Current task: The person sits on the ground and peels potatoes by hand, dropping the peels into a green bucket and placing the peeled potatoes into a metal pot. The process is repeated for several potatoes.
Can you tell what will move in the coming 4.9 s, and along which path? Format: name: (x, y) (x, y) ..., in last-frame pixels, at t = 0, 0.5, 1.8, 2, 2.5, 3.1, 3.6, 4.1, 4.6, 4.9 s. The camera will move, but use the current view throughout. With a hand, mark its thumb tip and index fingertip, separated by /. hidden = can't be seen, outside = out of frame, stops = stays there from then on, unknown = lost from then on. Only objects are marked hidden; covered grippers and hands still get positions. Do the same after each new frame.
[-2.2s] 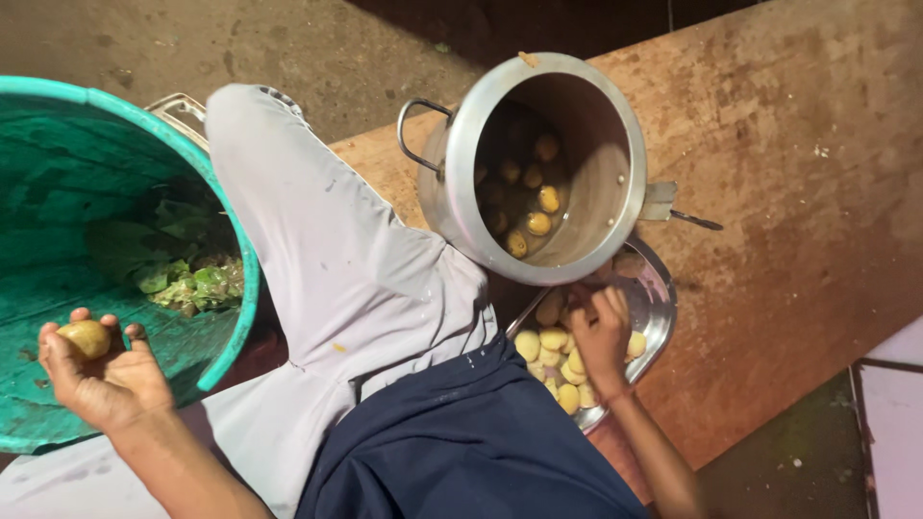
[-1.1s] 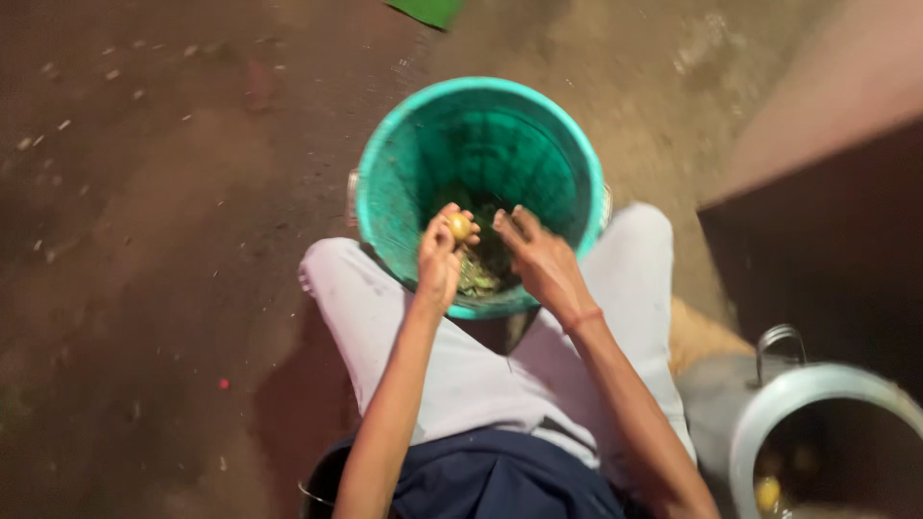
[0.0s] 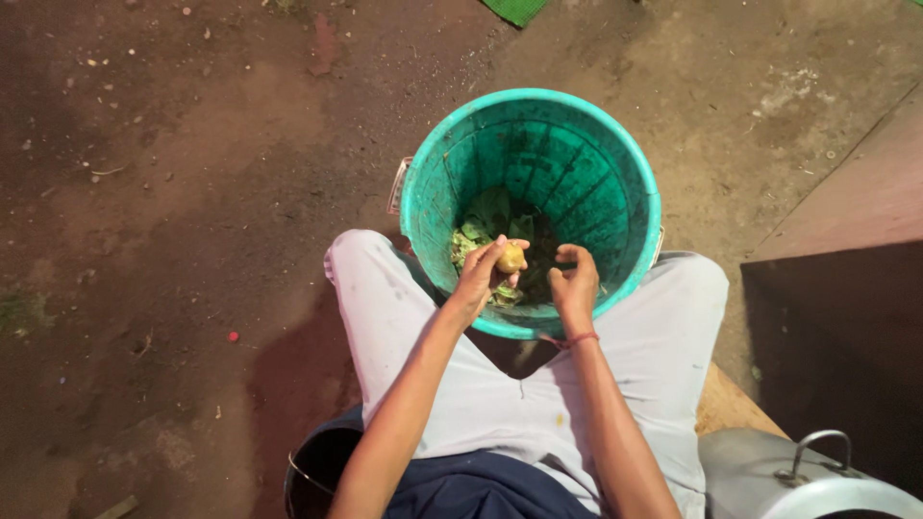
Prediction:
left hand: (499, 240)/(524, 248) (504, 242)/(522, 247) (502, 239)/(518, 233) (483, 240)/(504, 231) (493, 243)/(513, 236) (503, 246)/(515, 239) (494, 243)/(513, 234) (510, 251)/(518, 241) stops
right hand: (550, 266)/(557, 248) (519, 269)/(523, 269) (540, 254)/(541, 257) (548, 255)/(547, 249) (526, 263)/(528, 260) (524, 264)/(527, 260) (542, 263)/(545, 251) (525, 269)/(527, 267) (524, 264)/(527, 257) (526, 267)/(530, 265)

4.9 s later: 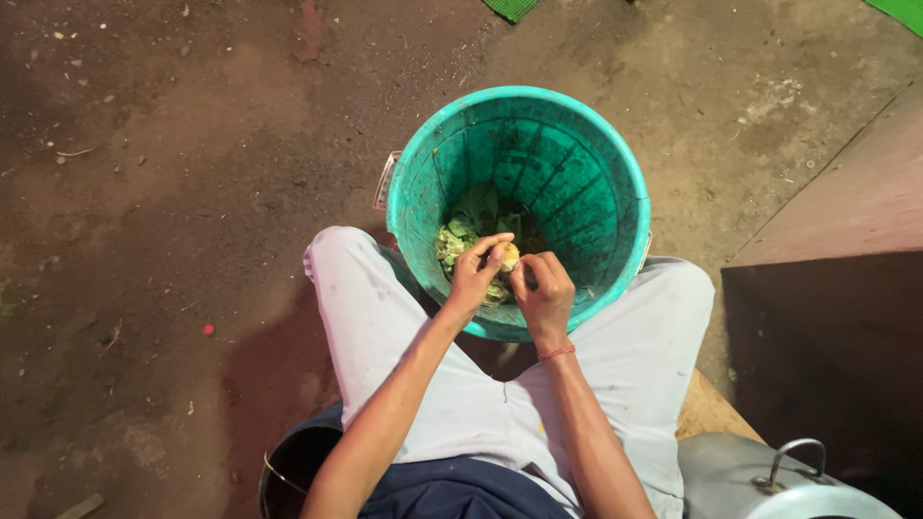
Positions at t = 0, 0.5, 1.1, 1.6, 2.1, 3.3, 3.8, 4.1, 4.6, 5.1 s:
right hand: (517, 265)/(521, 263) (510, 266)/(513, 260) (521, 265)/(523, 258) (509, 263)/(510, 257) (533, 253)/(533, 255) (510, 266)/(512, 257) (539, 259)/(541, 250) (506, 270)/(508, 261) (522, 267)/(524, 267) (508, 271)/(511, 263)

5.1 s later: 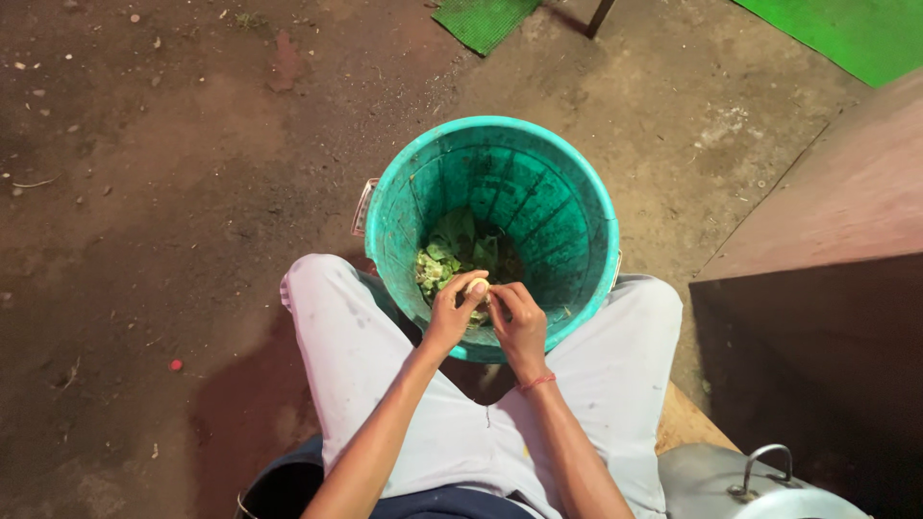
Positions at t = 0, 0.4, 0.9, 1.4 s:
left hand: (484, 285)/(486, 274) (486, 283)/(493, 275) (483, 279)/(478, 269) (468, 272)/(481, 266)
right hand: (487, 295)/(490, 286) (513, 282)/(511, 285) (492, 288)/(495, 283) (511, 285)/(508, 280)

